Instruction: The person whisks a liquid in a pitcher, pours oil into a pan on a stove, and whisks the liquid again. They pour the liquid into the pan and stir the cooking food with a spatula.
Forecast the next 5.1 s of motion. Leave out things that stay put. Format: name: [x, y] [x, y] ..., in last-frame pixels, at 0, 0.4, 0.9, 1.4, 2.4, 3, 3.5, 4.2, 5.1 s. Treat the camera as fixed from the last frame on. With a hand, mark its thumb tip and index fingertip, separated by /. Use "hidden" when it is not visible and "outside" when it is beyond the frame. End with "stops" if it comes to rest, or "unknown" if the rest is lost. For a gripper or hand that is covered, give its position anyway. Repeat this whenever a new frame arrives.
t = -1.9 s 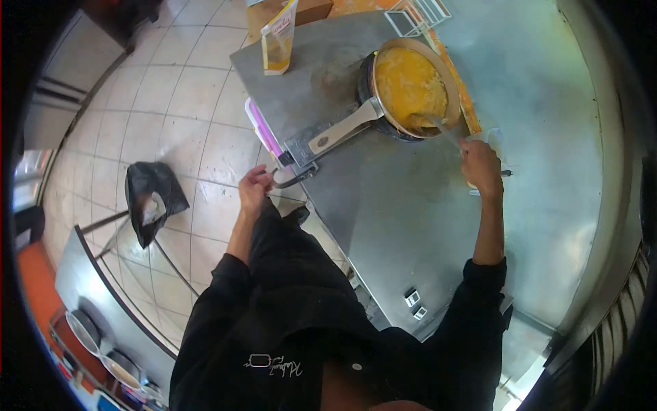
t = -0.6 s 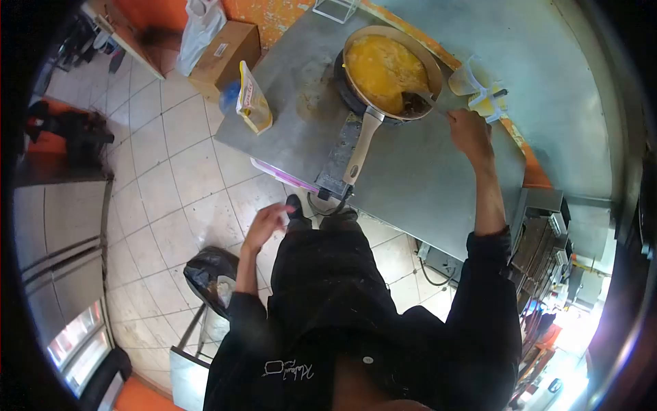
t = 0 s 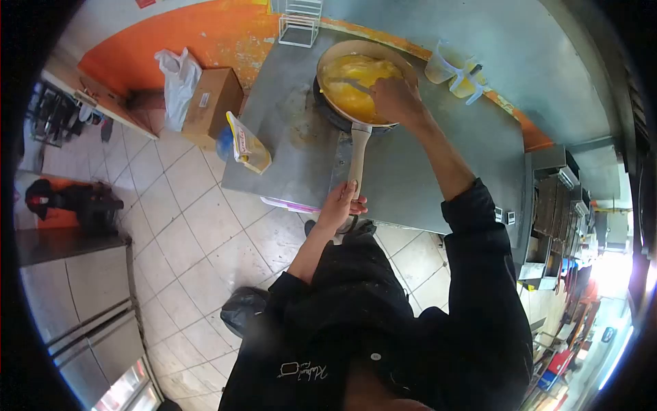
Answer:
grey spatula: [359, 87] [358, 87] [356, 87] [399, 82] [387, 114] [396, 88] [383, 115] [384, 90] [392, 92]
left hand: [354, 179]/[359, 186] [342, 206]/[346, 201] [326, 218]/[330, 212] [309, 223]/[313, 217] [319, 228]/[324, 220] [313, 226]/[316, 221] [326, 223]/[329, 216] [351, 206]/[347, 188] [346, 203]/[348, 196]
right hand: [380, 94]/[382, 97] [432, 135]/[430, 134] [380, 97]/[383, 100] [423, 83]/[421, 80] [408, 130]/[403, 123] [411, 103]/[408, 102] [406, 136]/[400, 128] [398, 112]/[395, 108] [403, 111]/[400, 102]

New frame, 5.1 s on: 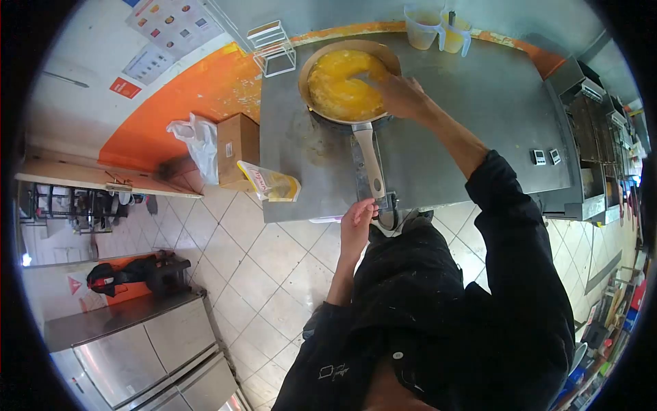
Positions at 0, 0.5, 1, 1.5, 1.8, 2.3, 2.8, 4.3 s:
grey spatula: [371, 82] [370, 111] [368, 80] [380, 106] [383, 81] [354, 103] [394, 87] [354, 107]
left hand: [370, 204]/[371, 196] [375, 175]/[383, 173] [369, 173]/[381, 176] stops
right hand: [389, 96]/[383, 88] [398, 122]/[388, 115] [385, 95]/[382, 90] [405, 118]/[402, 117] [403, 94]/[397, 86] [379, 114]/[373, 109] [416, 103]/[413, 100] [381, 123]/[377, 117]

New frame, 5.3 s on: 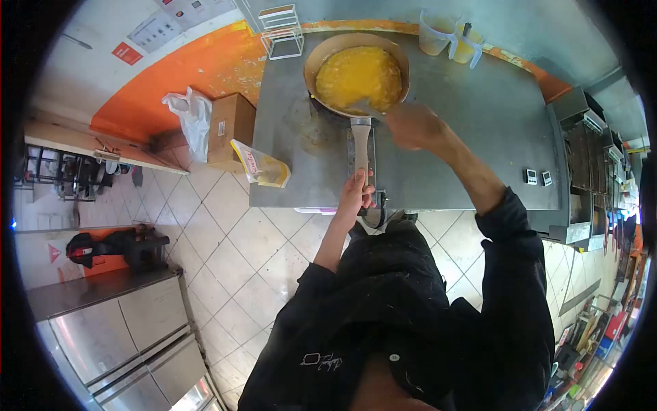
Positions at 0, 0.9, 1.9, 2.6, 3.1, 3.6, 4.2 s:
grey spatula: [374, 113] [379, 99] [387, 105] [354, 87] [394, 96] [387, 104] [364, 77]
right hand: [403, 125]/[398, 122] [404, 108]/[396, 104] [419, 123]/[416, 117] [379, 95]/[379, 96] [422, 98]/[424, 101] [414, 110]/[413, 113] [385, 90]/[384, 88]

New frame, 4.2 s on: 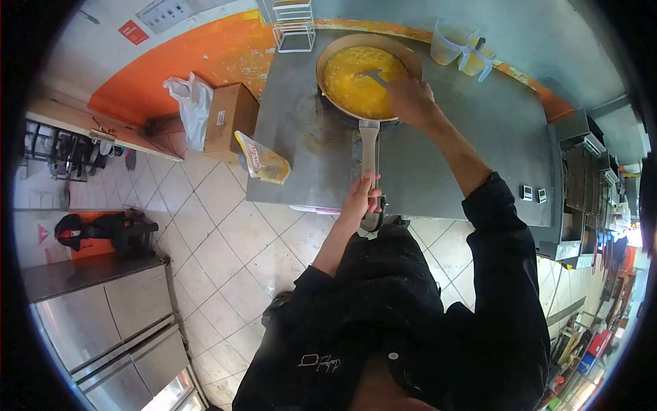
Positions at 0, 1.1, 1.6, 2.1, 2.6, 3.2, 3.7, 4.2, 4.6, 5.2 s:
grey spatula: [380, 81] [417, 103] [413, 88] [373, 83] [408, 109] [370, 101] [401, 118] [371, 88] [399, 73] [410, 115]
right hand: [399, 96]/[398, 94] [444, 114]/[439, 109] [434, 100]/[433, 97] [391, 94]/[392, 93] [433, 124]/[432, 123] [395, 121]/[392, 113] [425, 122]/[428, 127] [393, 96]/[391, 92] [426, 83]/[424, 79] [438, 122]/[435, 121]

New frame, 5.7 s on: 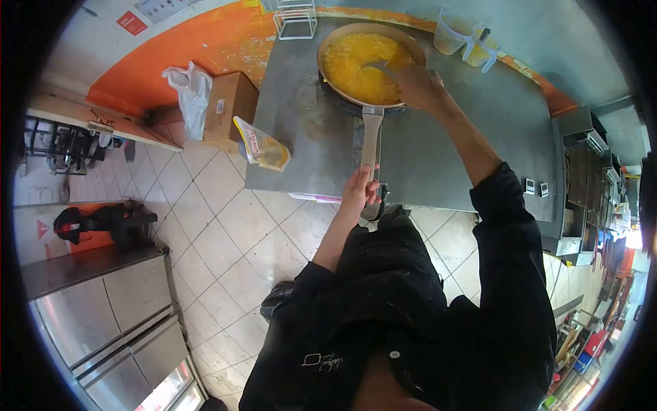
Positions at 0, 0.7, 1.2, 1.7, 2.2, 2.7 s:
grey spatula: [386, 70] [415, 77] [428, 87] [415, 59] [374, 50] [376, 77]
right hand: [407, 86]/[405, 81] [437, 84]/[438, 83] [461, 92]/[460, 92] [431, 67]/[432, 67] [398, 59]/[397, 58] [408, 84]/[399, 78]

